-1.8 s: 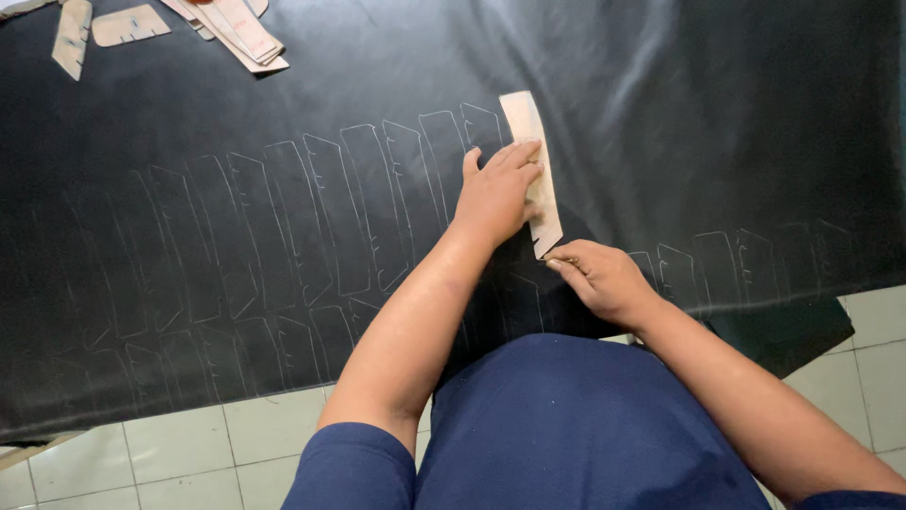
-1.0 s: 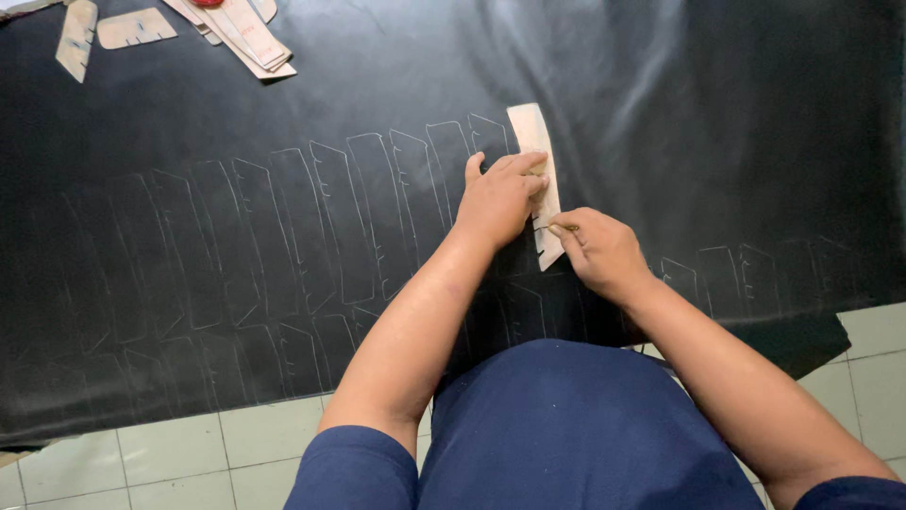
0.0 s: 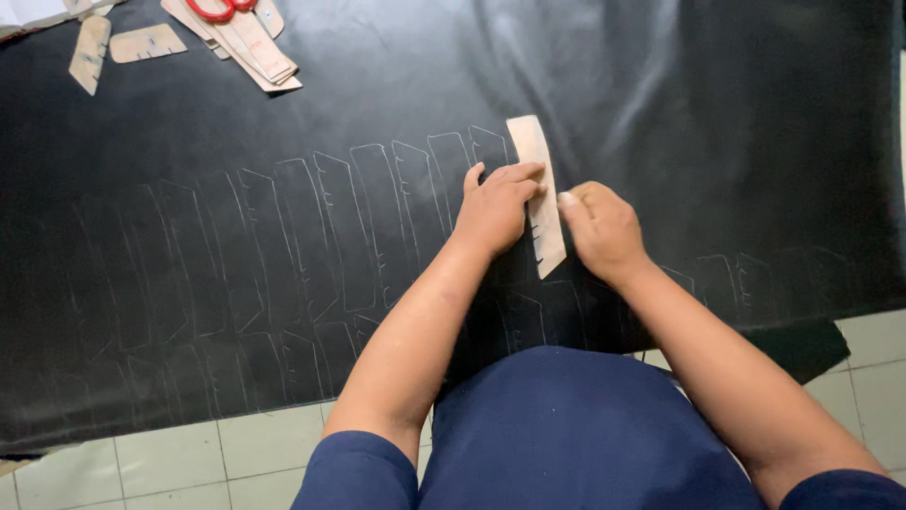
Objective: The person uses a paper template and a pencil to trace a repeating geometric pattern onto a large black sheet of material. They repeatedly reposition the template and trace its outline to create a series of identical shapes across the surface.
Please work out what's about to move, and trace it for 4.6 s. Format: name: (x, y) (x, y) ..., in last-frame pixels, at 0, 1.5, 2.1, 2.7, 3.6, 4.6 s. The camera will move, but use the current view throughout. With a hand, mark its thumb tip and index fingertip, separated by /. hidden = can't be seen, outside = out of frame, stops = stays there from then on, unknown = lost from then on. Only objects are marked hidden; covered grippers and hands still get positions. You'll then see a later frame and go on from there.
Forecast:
curved tan notched paper template: (541, 197) (370, 226) stops
thin gold marking pencil: hidden (580, 125) (583, 120) (567, 123) (578, 149) (554, 290)
left hand: (523, 200)/(540, 193) (357, 254)/(330, 217) stops
right hand: (570, 197)/(566, 204) (563, 114)/(559, 115) (567, 117)/(565, 123) (554, 116)/(554, 113) (565, 144)/(561, 140) (535, 287)/(536, 286)

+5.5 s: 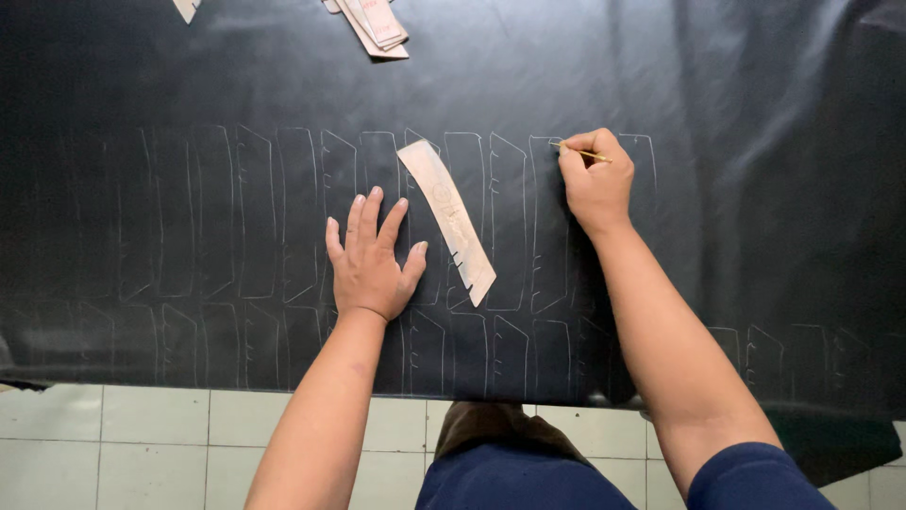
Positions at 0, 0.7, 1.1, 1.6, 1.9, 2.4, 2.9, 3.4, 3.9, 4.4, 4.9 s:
curved tan notched paper template: (450, 218) (450, 218) (450, 218) (455, 215) (332, 174) (274, 160) stops
thin gold marking pencil: (582, 153) (547, 330) (548, 331) (571, 322) (529, 214) (519, 159) (499, 264) (474, 327) (462, 263) (436, 155) (422, 270)
left hand: (422, 246)/(401, 201) (429, 250)/(416, 207) (439, 254)/(425, 208) (478, 289)/(507, 254) (381, 239)/(391, 199) (315, 204)/(312, 159) (317, 204)/(314, 159) (318, 203)/(314, 159) stops
right hand: (566, 147)/(567, 147) (530, 320)/(534, 316) (535, 319)/(541, 319) (555, 305)/(561, 307) (512, 203)/(516, 204) (504, 149)/(510, 152) (488, 255)/(494, 259) (462, 315)/(466, 313) (446, 253)/(449, 253) (422, 146)/(428, 146) (412, 267)/(415, 266)

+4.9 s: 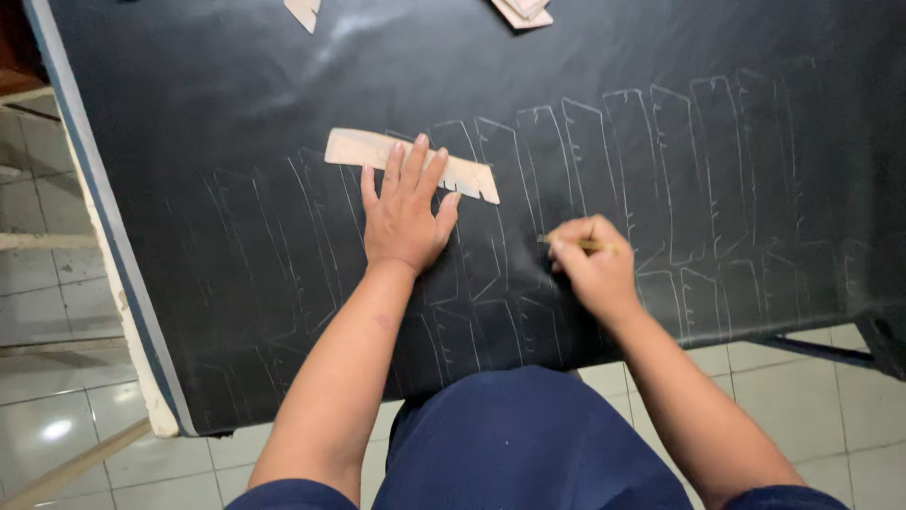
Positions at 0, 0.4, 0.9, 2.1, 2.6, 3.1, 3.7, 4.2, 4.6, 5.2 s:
curved tan notched paper template: (413, 162) (413, 162) (413, 162) (403, 176) (409, 172) (320, 224) (300, 233) stops
thin gold marking pencil: (572, 242) (561, 296) (571, 295) (479, 139) (531, 246) (488, 311) (491, 312) (427, 178) (425, 145) (427, 289)
left hand: (455, 198)/(442, 152) (454, 197)/(440, 150) (451, 199)/(436, 152) (453, 204)/(427, 155) (465, 209)/(436, 154) (352, 257)/(360, 221) (334, 265)/(336, 229) (340, 268)/(341, 228) stops
right hand: (560, 242)/(564, 241) (544, 293)/(545, 288) (553, 292)/(557, 289) (464, 135)/(466, 132) (512, 243)/(515, 242) (473, 301)/(480, 301) (477, 303)/(481, 304) (411, 175)/(415, 175) (408, 142)/(414, 141) (414, 287)/(418, 284)

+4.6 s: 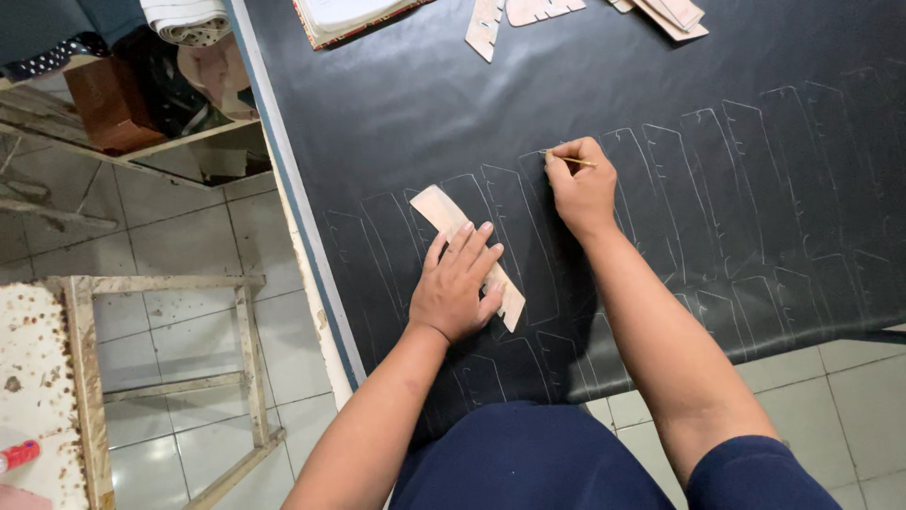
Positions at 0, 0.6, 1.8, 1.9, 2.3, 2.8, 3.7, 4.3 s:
curved tan notched paper template: (471, 254) (468, 253) (415, 293) (411, 294) (413, 296) (403, 302) (423, 305) (475, 313)
thin gold marking pencil: (569, 159) (585, 297) (509, 201) (497, 186) (494, 178) (512, 316) (512, 260) (420, 186)
left hand: (501, 286)/(497, 247) (499, 286)/(495, 250) (446, 311)/(441, 278) (441, 313)/(435, 279) (446, 316)/(439, 281) (441, 314)/(431, 298) (470, 328)/(457, 298) (393, 308)/(376, 278)
right hand: (552, 157)/(557, 156) (570, 296)/(573, 293) (492, 203)/(495, 202) (480, 185)/(484, 184) (482, 177)/(483, 175) (497, 321)/(500, 317) (493, 263)/(496, 260) (403, 188)/(411, 185)

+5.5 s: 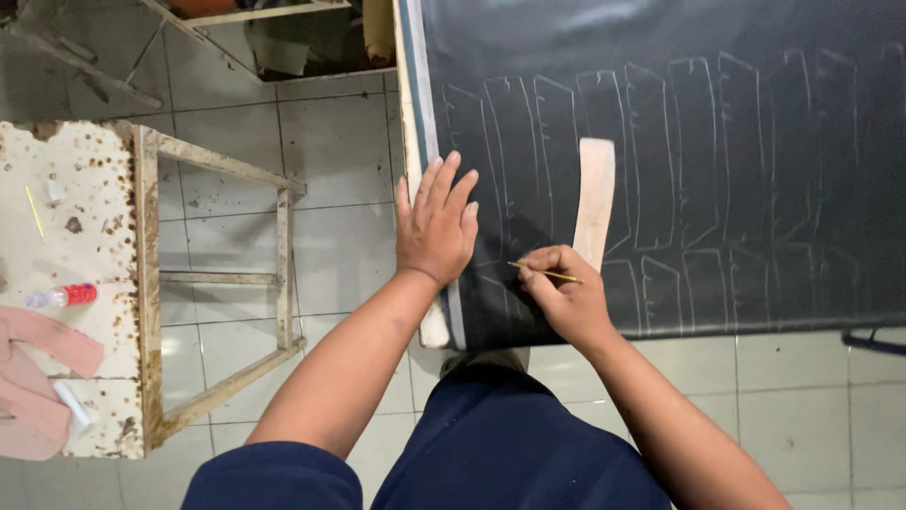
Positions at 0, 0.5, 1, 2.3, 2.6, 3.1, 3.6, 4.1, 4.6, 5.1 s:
curved tan notched paper template: (593, 221) (593, 221) (593, 221) (610, 204) (584, 194) (580, 204) stops
thin gold marking pencil: (545, 273) (521, 269) (568, 291) (656, 267) (554, 258) (634, 289) (695, 304) (698, 300) (786, 294) (839, 315)
left hand: (472, 210)/(473, 174) (476, 203)/(476, 173) (495, 216)/(480, 169) (486, 214)/(471, 168) (481, 214)/(467, 169) (477, 217)/(462, 170) (470, 221)/(456, 174) (458, 226)/(446, 178) (437, 235)/(423, 188) (424, 239)/(413, 190)
right hand: (528, 273)/(531, 272) (505, 263)/(508, 260) (549, 282)/(556, 282) (641, 244)/(650, 246) (545, 254)/(550, 252) (620, 276)/(626, 276) (678, 285)/(688, 289) (691, 282)/(696, 286) (775, 276)/(783, 283) (826, 295)/(836, 303)

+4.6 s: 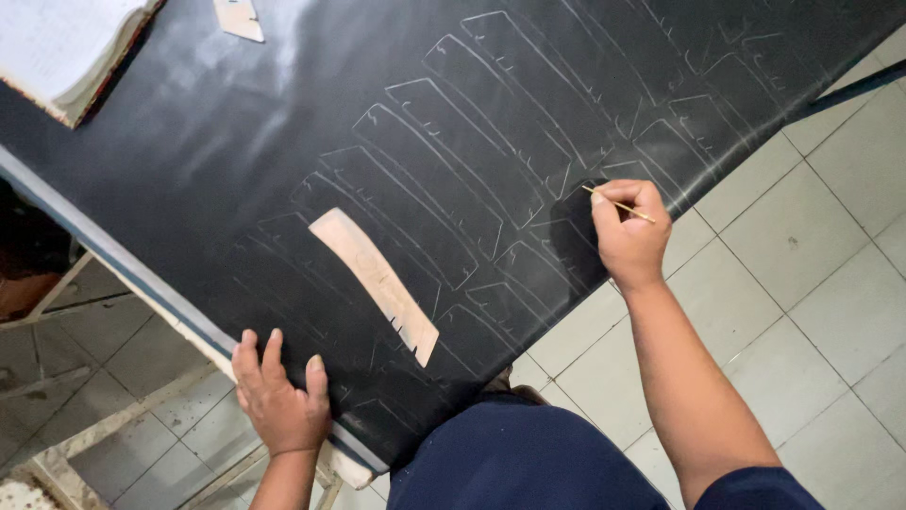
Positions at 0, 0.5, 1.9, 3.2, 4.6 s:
thin gold marking pencil: (619, 204) (674, 189) (726, 103) (840, 19) outside
left hand: (318, 361)/(276, 335) (310, 371)/(268, 344) (300, 307)/(250, 318) (461, 132)/(402, 103) (452, 130)/(392, 105)
right hand: (600, 195)/(609, 196) (653, 178)/(664, 179) (707, 94)/(718, 94) (823, 6)/(831, 11) outside

